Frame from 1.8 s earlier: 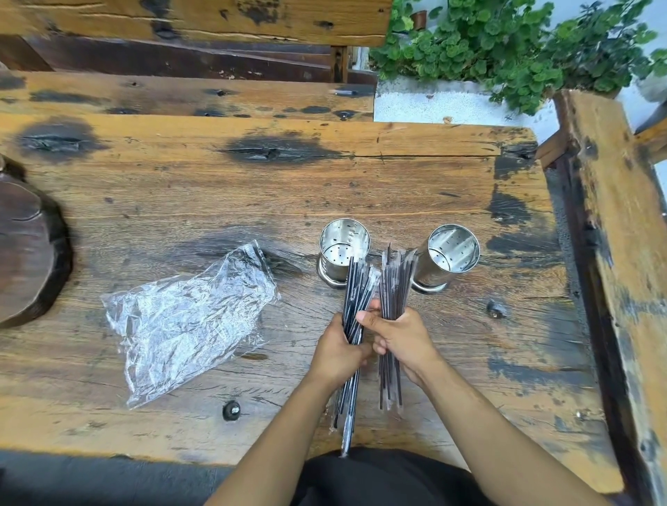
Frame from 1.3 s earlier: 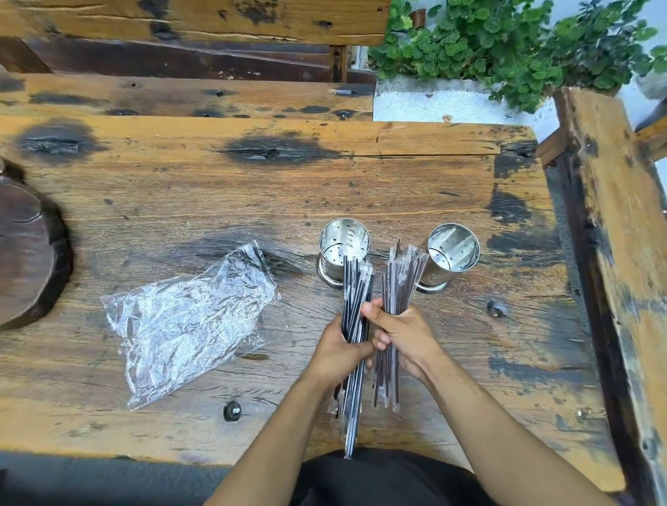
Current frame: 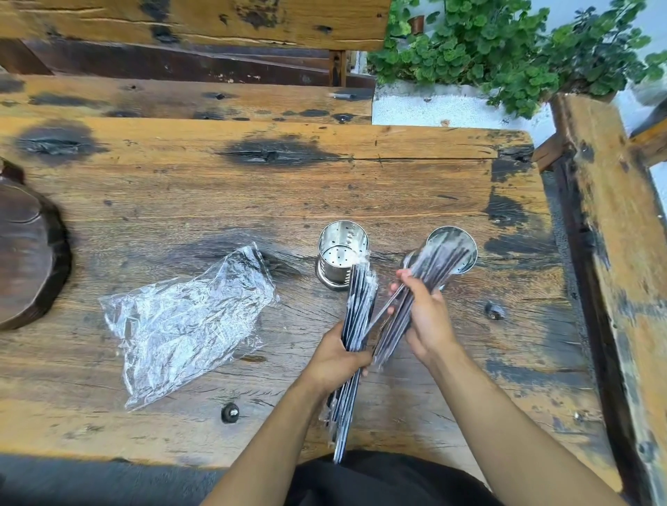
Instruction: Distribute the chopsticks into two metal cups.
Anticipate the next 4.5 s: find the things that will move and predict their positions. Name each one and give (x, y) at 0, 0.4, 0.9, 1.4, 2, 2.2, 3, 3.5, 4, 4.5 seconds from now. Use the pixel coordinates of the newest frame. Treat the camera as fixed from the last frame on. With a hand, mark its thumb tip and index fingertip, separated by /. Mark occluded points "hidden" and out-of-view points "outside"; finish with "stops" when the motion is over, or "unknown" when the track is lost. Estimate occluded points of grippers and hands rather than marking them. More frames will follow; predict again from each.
bundle of black wrapped chopsticks: (350, 349) (340, 338) (349, 343) (352, 346) (360, 344) (362, 345) (364, 344) (363, 345) (364, 340) (367, 340)
bundle of brown wrapped chopsticks: (414, 299) (398, 328) (386, 329) (395, 324) (394, 321) (402, 322) (403, 321) (394, 322) (404, 320) (410, 316)
left hand: (371, 363)/(366, 340) (367, 333)/(327, 318) (377, 348)/(362, 324) (363, 319)/(364, 323) (373, 339)/(360, 329) (367, 325)/(358, 325) (366, 320)/(366, 319) (384, 334)/(373, 317) (357, 305)/(358, 305) (363, 320)/(354, 321)
right hand: (403, 275)/(396, 276) (363, 314)/(367, 311) (347, 320)/(359, 326) (359, 307)/(373, 315) (353, 316)/(367, 317) (362, 313)/(381, 304) (365, 312)/(383, 301) (351, 314)/(358, 318) (362, 307)/(376, 314) (371, 303)/(379, 299)

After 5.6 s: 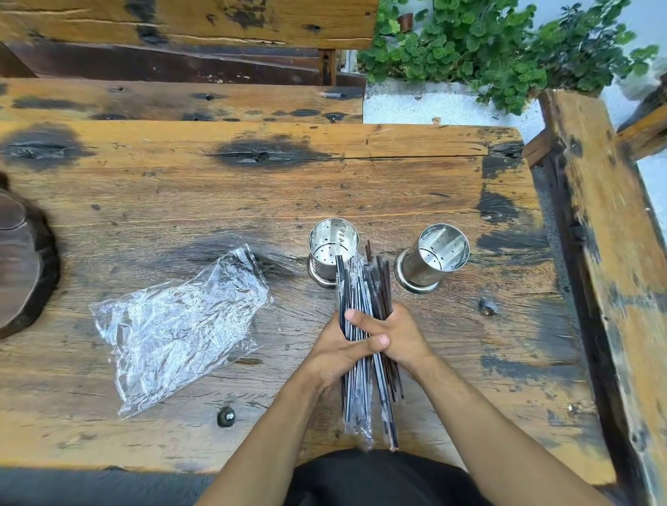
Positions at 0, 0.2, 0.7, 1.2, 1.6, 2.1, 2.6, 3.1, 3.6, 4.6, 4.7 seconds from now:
bundle of black wrapped chopsticks: (357, 344) (359, 346) (348, 339) (312, 306) (313, 301) (304, 296) (320, 284) (345, 350) (347, 362) (303, 291) (298, 290)
bundle of brown wrapped chopsticks: (385, 323) (389, 325) (391, 323) (393, 343) (394, 322) (396, 316) (392, 330) (422, 278) (391, 314) (386, 350) (390, 349)
left hand: (390, 340)/(371, 309) (385, 346)/(378, 325) (370, 334)/(373, 320) (335, 292)/(322, 290) (354, 302)/(342, 301) (349, 296)/(341, 299) (353, 318)/(350, 315) (329, 393)/(332, 382) (335, 395)/(340, 383) (333, 290)/(334, 291) (329, 285)/(329, 286)
right hand: (347, 313)/(351, 312) (350, 308)/(356, 325) (360, 301)/(364, 299) (380, 315)/(380, 325) (374, 304)/(376, 309) (375, 306)/(379, 312) (368, 303)/(369, 320) (404, 254)/(398, 268) (372, 295)/(366, 307) (352, 325)/(355, 342) (360, 317)/(353, 332)

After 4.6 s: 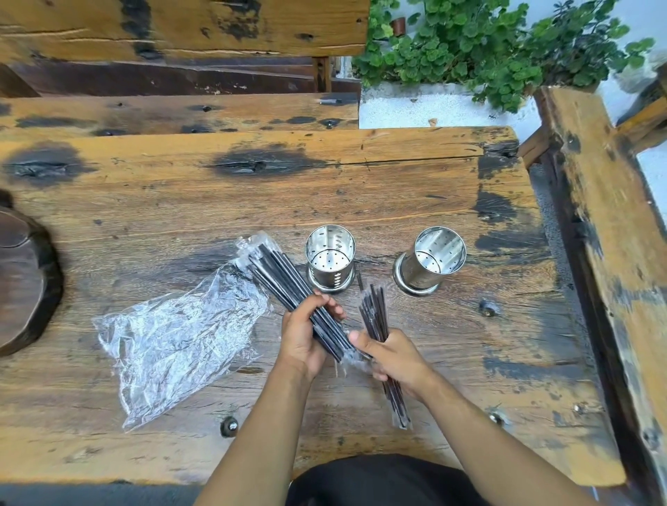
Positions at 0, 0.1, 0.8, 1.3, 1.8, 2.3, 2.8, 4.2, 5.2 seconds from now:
bundle of black wrapped chopsticks: (300, 298) (295, 297) (300, 248) (355, 250) (369, 269) (338, 231) (314, 182) (335, 242) (335, 242)
bundle of brown wrapped chopsticks: (385, 355) (389, 354) (397, 322) (393, 251) (398, 272) (397, 231) (412, 264) (401, 283) (405, 278)
left hand: (330, 297)/(331, 298) (326, 292)/(325, 293) (342, 268)/(334, 267) (369, 277)/(366, 270) (378, 305)/(381, 277) (359, 257)/(358, 254) (345, 200)/(336, 203) (346, 259)/(294, 224) (334, 246)/(304, 236)
right hand: (350, 331)/(353, 348) (358, 323)/(352, 338) (375, 288)/(371, 309) (356, 233)/(373, 258) (359, 262)/(369, 279) (356, 225)/(359, 220) (385, 243)/(385, 254) (377, 268)/(374, 271) (385, 255)/(385, 268)

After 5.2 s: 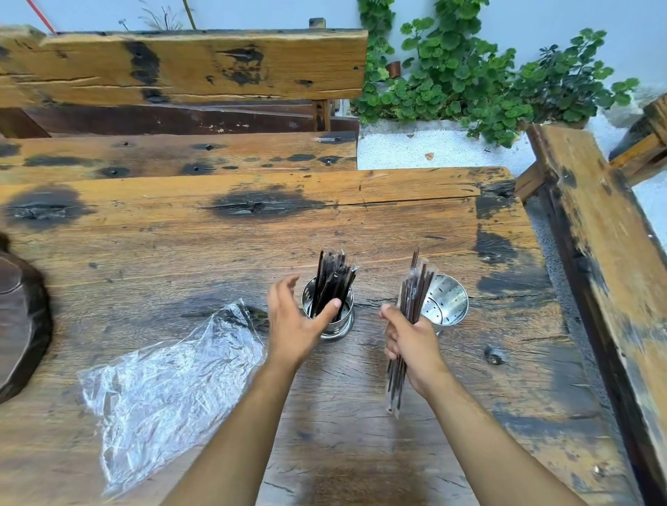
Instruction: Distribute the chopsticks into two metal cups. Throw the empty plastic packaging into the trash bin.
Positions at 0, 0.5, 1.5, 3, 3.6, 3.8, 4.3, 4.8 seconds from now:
bundle of brown wrapped chopsticks: (405, 334) (411, 346) (504, 285) (449, 299) stops
clear plastic packaging bag: (170, 395) (170, 395) (170, 395) (170, 395) (170, 395) (170, 395) (160, 380) (164, 368)
left hand: (331, 300)/(300, 287) (408, 392)/(405, 390) (456, 309)/(447, 286) (397, 343)/(396, 330) (297, 484)/(297, 484) (253, 504)/outside (134, 429)/(134, 424) (186, 404)/(178, 391)
right hand: (384, 308)/(384, 323) (389, 317)/(394, 334) (523, 247)/(515, 264) (447, 352)/(448, 343) (374, 474)/(376, 480) (332, 478)/(330, 486) (202, 436)/(210, 437) (206, 409)/(208, 404)

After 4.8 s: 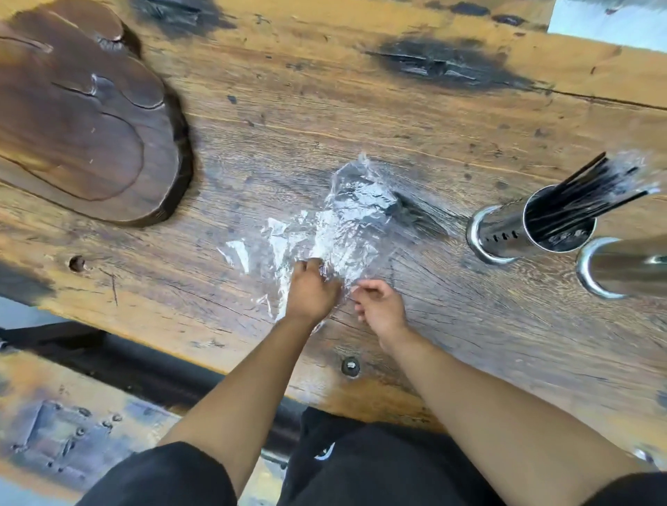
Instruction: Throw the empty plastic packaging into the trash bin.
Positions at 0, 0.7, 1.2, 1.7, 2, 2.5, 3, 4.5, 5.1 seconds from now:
clear plastic packaging bag: (318, 240) (374, 277) (390, 297) (412, 287) (418, 310) (430, 359) (482, 347) (531, 381) (538, 361)
left hand: (334, 282)/(320, 265) (331, 265)/(326, 270) (334, 294)/(330, 293) (344, 332)/(359, 306) (379, 338)/(374, 334) (356, 281)/(391, 312) (460, 353)/(455, 283) (495, 372)/(479, 347) (531, 385)/(539, 369)
right hand: (354, 292)/(357, 288) (426, 284)/(425, 282) (447, 304)/(445, 304) (472, 344)/(459, 312) (476, 337)/(473, 341) (516, 355)/(518, 337) (563, 340)/(560, 304) (599, 398)/(611, 415) (645, 398)/(636, 336)

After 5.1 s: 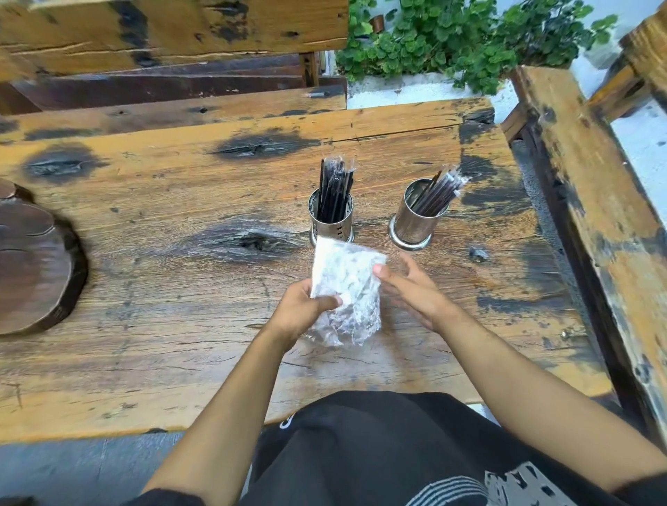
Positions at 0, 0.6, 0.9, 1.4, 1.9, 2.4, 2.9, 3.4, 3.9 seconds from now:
clear plastic packaging bag: (346, 292) (357, 304) (363, 308) (378, 304) (412, 335) (447, 325) (507, 358) (606, 399) (620, 435)
left hand: (338, 306)/(339, 293) (342, 304)/(344, 304) (335, 304)/(342, 306) (348, 316)/(357, 299) (398, 323)/(397, 316) (429, 334)/(430, 313) (469, 350)/(483, 332) (579, 377)/(585, 365) (606, 413)/(605, 404)
right hand: (370, 273)/(394, 252) (373, 308)/(376, 293) (379, 312)/(380, 293) (402, 311)/(394, 295) (427, 321)/(420, 313) (462, 337)/(465, 307) (520, 374)/(532, 353) (615, 426)/(620, 413) (628, 458)/(625, 456)

